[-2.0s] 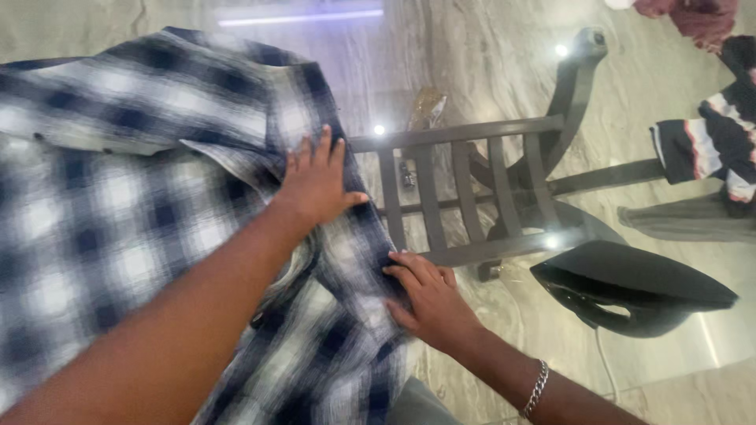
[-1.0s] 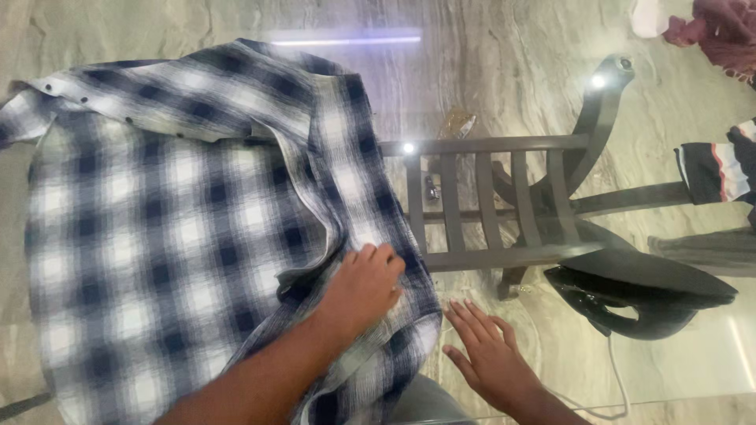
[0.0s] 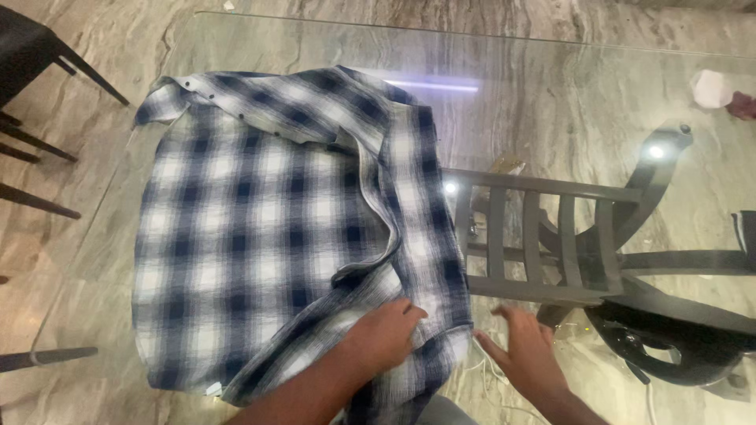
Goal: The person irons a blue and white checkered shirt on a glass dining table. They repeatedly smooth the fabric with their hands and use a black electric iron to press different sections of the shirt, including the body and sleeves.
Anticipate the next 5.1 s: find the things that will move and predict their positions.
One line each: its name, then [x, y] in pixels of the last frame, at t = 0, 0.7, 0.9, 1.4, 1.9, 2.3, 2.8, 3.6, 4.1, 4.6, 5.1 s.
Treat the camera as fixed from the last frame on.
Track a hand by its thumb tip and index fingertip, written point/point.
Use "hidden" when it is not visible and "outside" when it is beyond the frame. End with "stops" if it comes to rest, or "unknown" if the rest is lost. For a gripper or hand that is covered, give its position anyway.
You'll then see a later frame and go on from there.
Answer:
black electric iron: [673, 339] [673, 339] [688, 315] [597, 298] [450, 300] [458, 311] [435, 307] [475, 378] [438, 334] [442, 320] [464, 322]
blue and white checkered shirt: [293, 242] [287, 221] [287, 221] [287, 221] [287, 233] [287, 231] [276, 233] [278, 234] [283, 234] [288, 231] [296, 234]
left hand: [405, 340]/[422, 314] [444, 320]/[453, 252] [438, 328]/[459, 258] [419, 300]/[421, 255] [386, 325]/[382, 266] [380, 344]/[381, 266] [362, 360]/[372, 272] [344, 360]/[367, 274] [362, 339]/[362, 276] [376, 332]/[380, 260] [378, 334]/[384, 261]
right hand: [478, 336]/[498, 311] [649, 358]/[726, 368] [668, 345]/[681, 340] [602, 296]/[602, 305] [451, 268]/[450, 254] [461, 281]/[460, 269] [450, 279]/[453, 264] [496, 333]/[497, 316] [461, 292]/[463, 277] [441, 287]/[444, 272] [453, 293]/[452, 276]

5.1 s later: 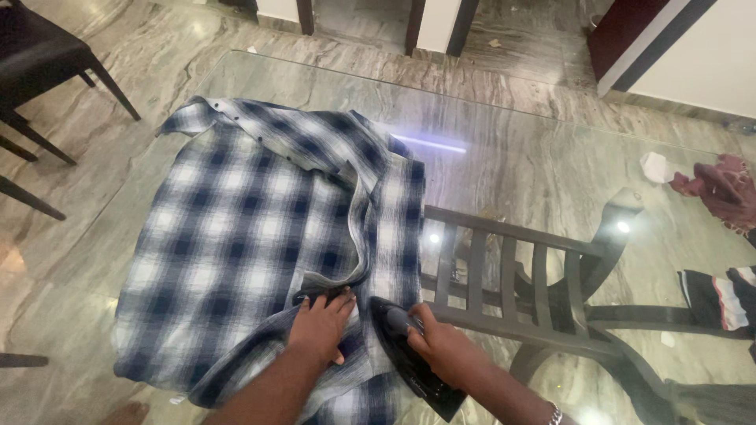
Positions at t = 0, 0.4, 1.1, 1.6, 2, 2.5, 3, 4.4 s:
black electric iron: [413, 354] [412, 350] [404, 341] [408, 353] [403, 335] [409, 354] [382, 302] [405, 299]
blue and white checkered shirt: [274, 257] [277, 259] [274, 252] [268, 257] [262, 256] stops
left hand: [336, 365]/[353, 294] [336, 365]/[353, 294] [334, 359]/[349, 288] [328, 366]/[345, 294] [325, 369]/[342, 296] [324, 364]/[349, 297] [322, 371]/[355, 319] [322, 370]/[356, 319]
right hand: [412, 331]/[414, 315] [403, 325]/[406, 312] [401, 313]/[409, 304] [410, 324]/[421, 314] [406, 308]/[419, 301] [413, 321]/[427, 315] [383, 276]/[398, 271] [409, 273]/[424, 269]

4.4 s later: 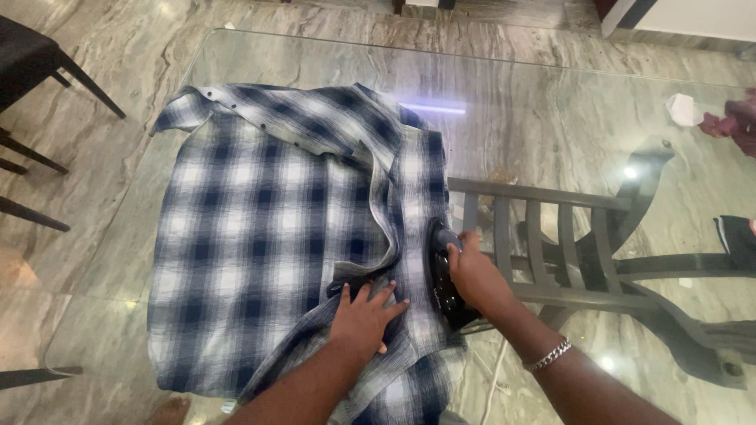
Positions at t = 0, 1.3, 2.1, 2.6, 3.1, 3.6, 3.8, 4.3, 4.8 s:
black electric iron: [454, 274] [462, 309] [440, 315] [452, 324] [457, 327] [448, 319] [461, 336] [444, 289] [446, 293]
left hand: [382, 355]/[407, 300] [385, 348]/[395, 282] [384, 347]/[382, 279] stops
right hand: [455, 248]/[468, 241] [464, 284]/[466, 271] [434, 295]/[438, 279] [447, 303]/[451, 284] [449, 307]/[455, 286] [443, 298]/[448, 280] [455, 311]/[461, 293] [441, 261]/[452, 248] [445, 267]/[453, 252]

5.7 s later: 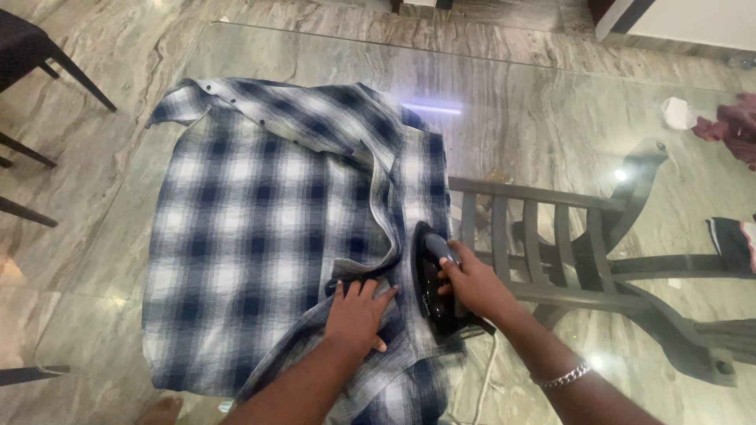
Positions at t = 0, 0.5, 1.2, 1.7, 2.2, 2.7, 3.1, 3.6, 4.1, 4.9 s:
black electric iron: [443, 282] [443, 242] [441, 273] [439, 250] [443, 279] [439, 253] [443, 269] [437, 253] [438, 255] [452, 300]
right hand: [443, 260]/[449, 241] [441, 213]/[448, 199] [440, 255]/[448, 234] [437, 229]/[445, 210] [440, 261]/[449, 237] [434, 231]/[444, 209] [441, 255]/[448, 230] [433, 232]/[440, 209] [435, 235]/[443, 212] [453, 280]/[461, 254]

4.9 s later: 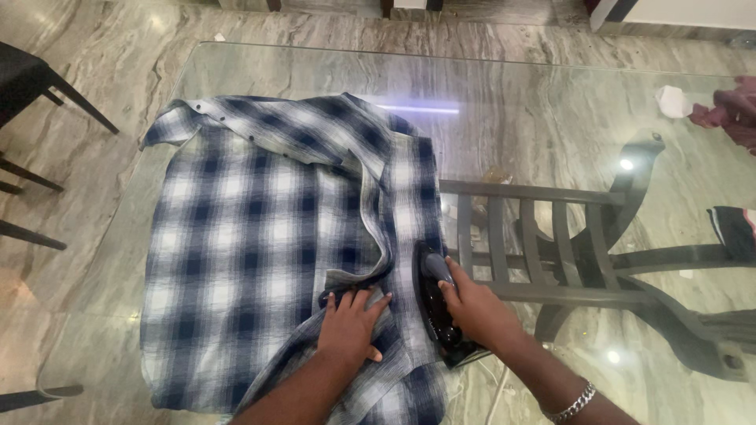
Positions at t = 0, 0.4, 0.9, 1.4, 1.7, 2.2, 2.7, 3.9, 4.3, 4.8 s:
black electric iron: [444, 303] [443, 297] [441, 289] [445, 289] [444, 286] [440, 251] [427, 259] [404, 220] [400, 206] [401, 192]
blue and white checkered shirt: [292, 255] [291, 254] [293, 258] [296, 256] [297, 254] [302, 253] [287, 249] [278, 221] stops
left hand: [380, 364]/[388, 293] [378, 360]/[389, 291] [381, 361]/[389, 292] [382, 359]/[389, 293] [380, 358]/[390, 292] [381, 360]/[388, 294] [372, 350]/[372, 304] [337, 177]/[367, 163] [366, 183]/[359, 181] [359, 188]/[366, 157]
right hand: [443, 283]/[452, 257] [443, 275]/[452, 251] [439, 265]/[451, 243] [442, 265]/[452, 243] [441, 264]/[451, 243] [436, 231]/[446, 213] [427, 240]/[436, 220] [405, 202]/[417, 187] [402, 187]/[413, 173] [402, 173]/[413, 159]

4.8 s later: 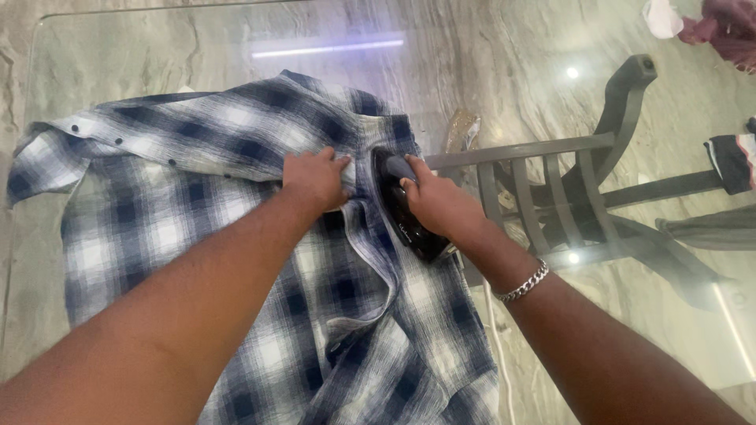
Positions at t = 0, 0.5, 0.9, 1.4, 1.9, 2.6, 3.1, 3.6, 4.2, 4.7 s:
black electric iron: [408, 202] [405, 205] [402, 184] [410, 176] [420, 180] [420, 178] [419, 187] [410, 176] [401, 172] [412, 181]
blue and white checkered shirt: [260, 266] [262, 261] [261, 262] [262, 264] [264, 263] [258, 256] [253, 255] [255, 255] [259, 250] [276, 267]
left hand: [348, 199]/[347, 155] [349, 197]/[347, 154] [348, 197]/[346, 154] [348, 198]/[345, 154] [349, 198]/[346, 152] [345, 198]/[356, 125] [341, 199]/[356, 119] [344, 195]/[358, 116] [345, 191]/[344, 119] [319, 206]/[311, 172]
right hand: [407, 180]/[413, 154] [402, 185]/[407, 159] [398, 158]/[407, 135] [406, 151]/[416, 131] [414, 152]/[425, 134] [419, 153]/[428, 134] [421, 164]/[427, 145] [408, 151]/[415, 131] [398, 146]/[403, 121] [403, 153]/[409, 128]

